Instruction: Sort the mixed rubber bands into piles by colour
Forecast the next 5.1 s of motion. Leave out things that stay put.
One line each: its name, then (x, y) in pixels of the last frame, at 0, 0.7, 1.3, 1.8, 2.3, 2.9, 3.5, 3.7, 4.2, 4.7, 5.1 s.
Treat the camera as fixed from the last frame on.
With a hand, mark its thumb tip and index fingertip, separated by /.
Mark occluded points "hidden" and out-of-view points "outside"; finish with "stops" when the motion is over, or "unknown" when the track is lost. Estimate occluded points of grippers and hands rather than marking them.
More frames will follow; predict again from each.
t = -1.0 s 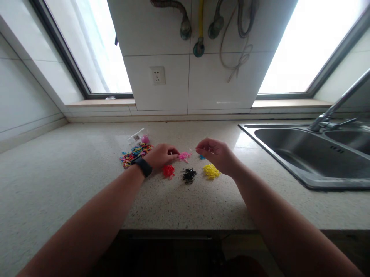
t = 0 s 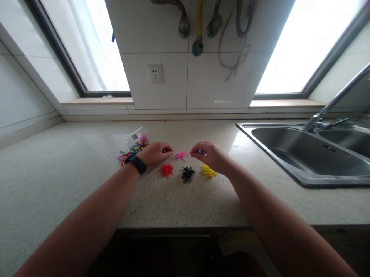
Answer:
left hand: (173, 153)/(173, 154) (172, 152)/(171, 153) (169, 149)/(168, 150) (146, 136)/(146, 138) (149, 149)/(150, 146) (149, 152)/(152, 149) (149, 148)/(148, 148) (149, 146)/(148, 144) (151, 144)/(149, 142) (152, 142)/(154, 138) (154, 142)/(156, 140)
right hand: (192, 154)/(192, 155) (191, 152)/(189, 154) (192, 161)/(186, 160) (201, 149)/(196, 151) (200, 151)/(196, 152) (200, 152)/(197, 153) stops

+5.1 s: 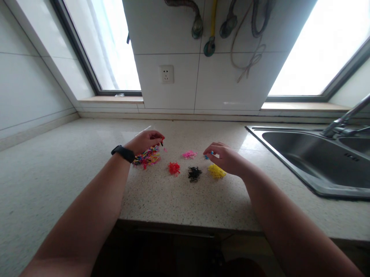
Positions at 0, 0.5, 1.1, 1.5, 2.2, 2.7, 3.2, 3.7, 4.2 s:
black rubber band: (162, 144) (183, 147) (190, 149) (190, 150) (197, 145) (202, 143) (198, 150) (198, 170) (196, 173)
red rubber band: (162, 139) (181, 142) (187, 144) (186, 142) (182, 138) (181, 138) (180, 138) (181, 139) (183, 140)
red rubber band: (162, 138) (181, 141) (187, 142) (186, 141) (181, 137) stops
left hand: (162, 141)/(164, 139) (181, 144)/(181, 143) (189, 146)/(187, 145) (188, 144)/(186, 142) (182, 140)/(181, 138) (181, 140)/(180, 137) (182, 140)/(180, 138) stops
right hand: (208, 155)/(204, 156) (204, 153)/(200, 153) (192, 153)/(193, 153) (194, 154)/(194, 155) (200, 148)/(199, 152) (204, 145)/(201, 149) (201, 150)/(200, 153) (201, 171)/(201, 173) (201, 174)/(199, 174)

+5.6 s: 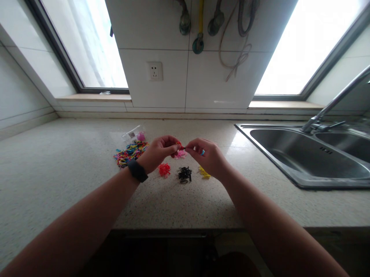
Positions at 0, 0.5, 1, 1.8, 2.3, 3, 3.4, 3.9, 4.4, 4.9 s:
right hand: (186, 150)/(187, 151) (187, 151)/(187, 152) (188, 151)/(189, 152) (191, 150)/(190, 151) (191, 149)/(191, 151) (190, 150)/(191, 151) (190, 150)/(191, 151) (191, 151)/(190, 152) (192, 149)/(191, 151) (193, 147)/(193, 149)

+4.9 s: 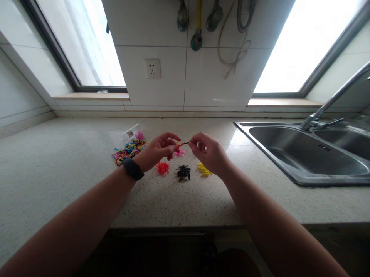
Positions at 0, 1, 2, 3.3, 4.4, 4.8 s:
left hand: (177, 148)/(180, 142) (176, 149)/(180, 142) (176, 149)/(180, 143) (179, 149)/(180, 146) (183, 152)/(183, 149) (183, 151)/(183, 149)
right hand: (192, 146)/(191, 147) (192, 143)/(193, 145) (192, 143)/(193, 150) (185, 156)/(186, 155) (187, 153)/(186, 152) (187, 150)/(188, 150)

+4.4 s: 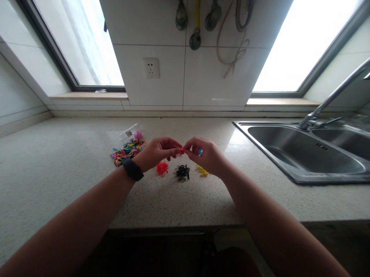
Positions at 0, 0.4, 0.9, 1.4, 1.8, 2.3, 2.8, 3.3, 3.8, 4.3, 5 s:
yellow rubber band: hidden (180, 149) (180, 147) (181, 145) (181, 144) (181, 149) (182, 151) (198, 160) (204, 167) hidden hidden
red rubber band: (182, 150) (183, 149) (187, 147) (191, 144) (196, 139) (199, 137) (199, 137) (201, 133) (199, 135) (194, 141) (188, 144)
red rubber band: (183, 148) (184, 148) (187, 144) (192, 140) (198, 135) (200, 133) (201, 133) (202, 130) (200, 131) (196, 137) (190, 141)
left hand: (182, 152)/(182, 149) (182, 151)/(182, 148) (180, 147)/(181, 147) (178, 146)/(180, 143) (179, 148)/(181, 142) (180, 150)/(180, 147) (180, 151)/(182, 149) (197, 161)/(198, 160) (201, 168)/(204, 168) (190, 153)/(189, 150) (187, 149)/(185, 149)
right hand: (186, 152)/(185, 152) (186, 150)/(187, 150) (191, 145)/(190, 145) (195, 142)/(195, 142) (200, 138)/(201, 138) (203, 136)/(204, 136) (203, 136)/(204, 135) (204, 133)/(205, 133) (203, 133)/(203, 133) (197, 140)/(197, 139) (192, 144)/(192, 144)

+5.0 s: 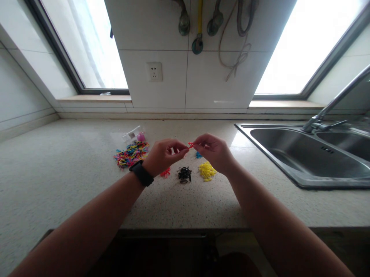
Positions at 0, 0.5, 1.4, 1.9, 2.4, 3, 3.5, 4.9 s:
red rubber band: (190, 146) (189, 146) (183, 138) (184, 141) (183, 152) (179, 153) (180, 153) (162, 163)
left hand: (189, 151)/(187, 151) (187, 150)/(186, 150) (179, 141)/(181, 145) (179, 145)/(179, 148) (178, 153)/(178, 157) (174, 151)/(175, 155) (175, 153)/(176, 156) (162, 162)/(162, 163)

